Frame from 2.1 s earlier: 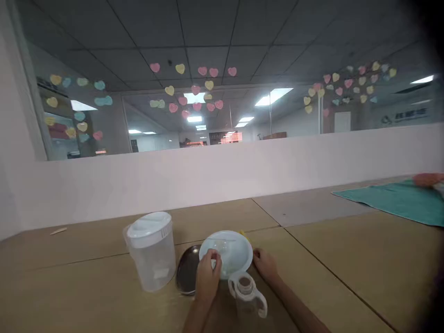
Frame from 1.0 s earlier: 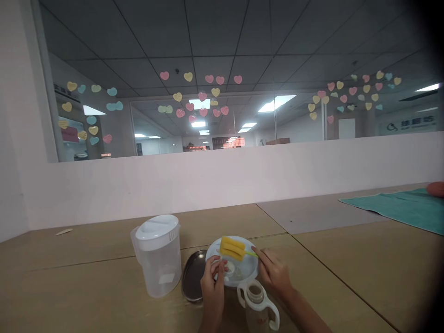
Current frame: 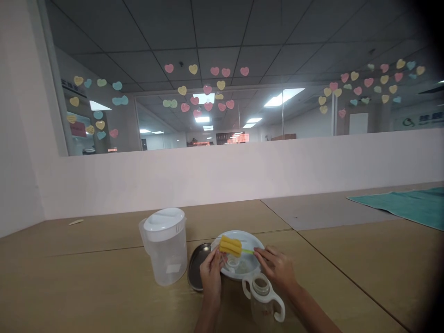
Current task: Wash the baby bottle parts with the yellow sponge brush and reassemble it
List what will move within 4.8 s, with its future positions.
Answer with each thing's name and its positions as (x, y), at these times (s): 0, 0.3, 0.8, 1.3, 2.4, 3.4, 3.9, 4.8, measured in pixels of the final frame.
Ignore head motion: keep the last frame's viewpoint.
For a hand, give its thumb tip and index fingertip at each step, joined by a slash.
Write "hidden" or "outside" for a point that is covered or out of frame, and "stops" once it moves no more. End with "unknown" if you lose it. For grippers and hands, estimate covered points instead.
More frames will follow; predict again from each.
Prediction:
yellow sponge brush with green handle: (240, 250) (241, 253) (247, 265) (247, 263) (254, 235) (256, 234) (247, 242) (242, 254)
weighted bottle straw with round top: (219, 250) (217, 252) (214, 246) (209, 246) (204, 251) (201, 272) stops
clear dome bottle cap: (236, 245) (236, 245) (236, 245) (236, 245) (236, 245) (235, 246) (225, 249) (215, 253)
left hand: (221, 250)/(221, 246) (221, 251)/(221, 248) (218, 250)/(219, 248) (214, 248)/(213, 246) (202, 254)/(202, 255) (239, 250)/(236, 240) (227, 255)/(224, 235) (221, 252)/(213, 244)
right hand: (258, 253)/(254, 251) (260, 257)/(257, 254) (263, 256)/(272, 265) (264, 249)/(271, 262) (268, 241)/(272, 249) (272, 247)/(270, 249) (265, 247)/(268, 256) (259, 254)/(267, 262)

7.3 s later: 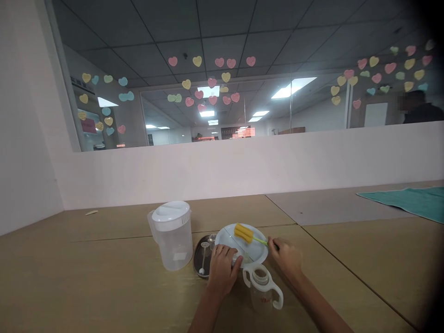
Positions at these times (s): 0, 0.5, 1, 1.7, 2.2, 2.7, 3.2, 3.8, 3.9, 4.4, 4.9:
yellow sponge brush with green handle: (252, 237) (252, 238) (253, 237) (254, 238) (252, 241) (253, 238) (252, 249) (252, 247) (253, 248) (250, 251) (255, 237)
clear silicone bottle nipple: (246, 259) (240, 255) (234, 250) (216, 247) (212, 256) (210, 260) stops
white bottle collar ring: (236, 255) (236, 255) (236, 255) (236, 255) (236, 255) (236, 255) (239, 258) (232, 248) stops
left hand: (240, 256)/(241, 255) (249, 257)/(252, 260) (239, 247)/(241, 243) (218, 244)/(221, 239) (210, 256)/(213, 254) (242, 258)/(244, 263) (239, 256)/(240, 261) (228, 245)/(234, 243) (229, 243)/(231, 240) (235, 246)/(234, 237) (234, 252)/(234, 237)

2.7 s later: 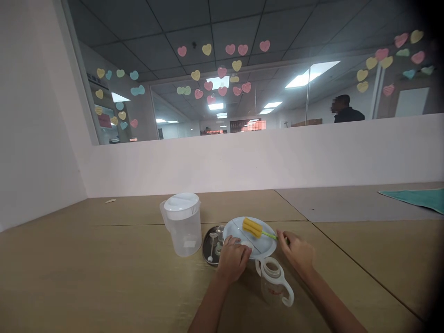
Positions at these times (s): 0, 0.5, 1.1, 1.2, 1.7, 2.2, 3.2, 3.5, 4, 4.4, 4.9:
yellow sponge brush with green handle: (261, 231) (260, 241) (260, 240) (260, 241) (258, 243) (263, 231) (261, 237) (260, 238) (262, 234) (264, 231) (266, 226)
white bottle collar ring: (246, 244) (247, 248) (240, 239) (240, 239) (240, 235) (241, 238) (217, 238) (218, 242) (221, 250) stops
left hand: (249, 250)/(251, 254) (247, 248)/(247, 252) (236, 236)/(241, 235) (236, 235)/(239, 232) (242, 237)/(242, 229) (242, 243)/(242, 229) (218, 238)/(219, 233) (225, 251)/(224, 239) (257, 265)/(255, 247) (298, 306)/(273, 250) (292, 301)/(272, 251)

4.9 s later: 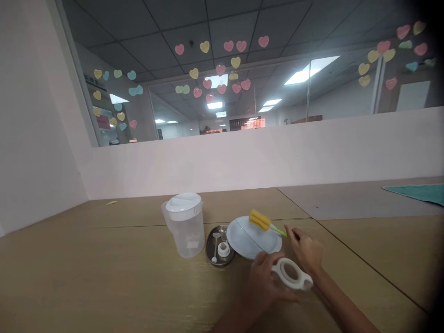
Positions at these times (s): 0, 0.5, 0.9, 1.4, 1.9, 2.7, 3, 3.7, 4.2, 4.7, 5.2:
yellow sponge brush with green handle: (269, 225) hidden hidden (268, 238) hidden (280, 242) hidden (293, 223) (289, 225) (297, 230) (290, 239)
baby bottle with white handles: (283, 277) (223, 234) (226, 236) (234, 235) (232, 234) (234, 235) (233, 236) (221, 232) (219, 231) (246, 244) (279, 275)
left hand: (298, 301)/(276, 251) (226, 237)/(227, 224) (230, 241)/(236, 228) (240, 237)/(246, 230) (234, 234)/(241, 228) (237, 235)/(245, 229) (238, 235)/(246, 229) (222, 235)/(229, 222) (228, 229)/(208, 216) (254, 249)/(238, 228) (284, 288)/(273, 253)
right hand: (287, 227)/(290, 238) (276, 242)/(277, 241) (278, 244)/(277, 240) (271, 241)/(273, 243) (280, 234)/(288, 245) (283, 232)/(289, 243) (282, 232)/(289, 244) (300, 226)/(303, 235) (299, 229)/(300, 237) (299, 235)/(300, 243) (295, 240)/(298, 249)

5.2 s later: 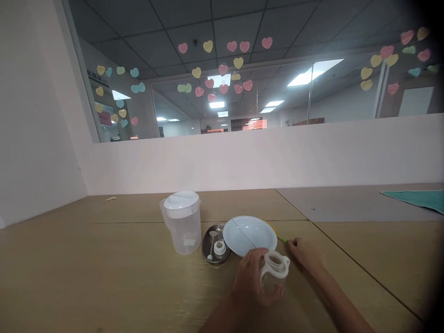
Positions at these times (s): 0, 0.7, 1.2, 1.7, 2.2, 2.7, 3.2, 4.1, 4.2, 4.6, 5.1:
yellow sponge brush with green handle: (280, 238) (270, 234) stops
weighted bottle straw with round top: (212, 245) (212, 245) (212, 245) (211, 236) (219, 224) (241, 239) (239, 240) (236, 238) (237, 238) (237, 238) (237, 243)
thin wire straw brush: (246, 236) (246, 236) (246, 236) (244, 232) (248, 220) (232, 208) (238, 212) (245, 214) (245, 215) (239, 218) hidden
left hand: (277, 286)/(268, 252) (266, 279)/(261, 252) (218, 237)/(216, 235) (219, 238)/(217, 242) (233, 239)/(228, 222) (245, 246)/(244, 245) (245, 242)/(247, 246) (243, 240)/(247, 246) (244, 241)/(248, 247) (245, 241)/(249, 249) (247, 245)/(252, 249)
right hand: (291, 241)/(293, 250) (286, 241)/(290, 253) (273, 225)/(271, 228) (253, 241)/(254, 243) (255, 220)/(248, 220) (241, 226)/(235, 222) (243, 229)/(243, 228) (244, 229)/(245, 227) (245, 230)/(247, 229) (247, 232)/(244, 233) (233, 226)/(240, 240)

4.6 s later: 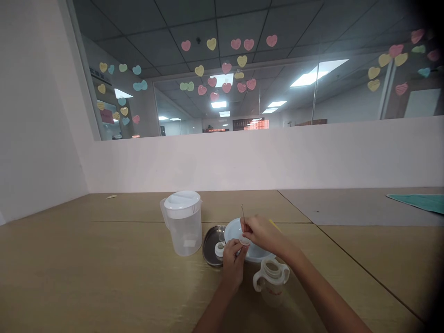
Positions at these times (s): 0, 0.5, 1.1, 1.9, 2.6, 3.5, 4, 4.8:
weighted bottle straw with round top: (243, 243) (244, 248) (226, 253) (229, 248) (230, 234) (240, 223) (243, 228) (226, 224)
thin wire straw brush: (243, 220) hidden hidden hidden hidden (251, 215) (269, 213) (260, 235)
left hand: (248, 244)/(251, 252) (249, 248)/(254, 252) (242, 242)/(248, 246) (243, 242)/(249, 248) (243, 234)/(248, 241) (242, 236)/(250, 235) (243, 235)/(248, 233) (243, 233)/(248, 228)
right hand: (250, 235)/(247, 236) (235, 228)/(243, 243) (241, 240)/(226, 231) (241, 238)/(228, 228) (238, 226)/(245, 234) (260, 205)/(273, 224) (291, 194)/(300, 214) (276, 229)/(278, 240)

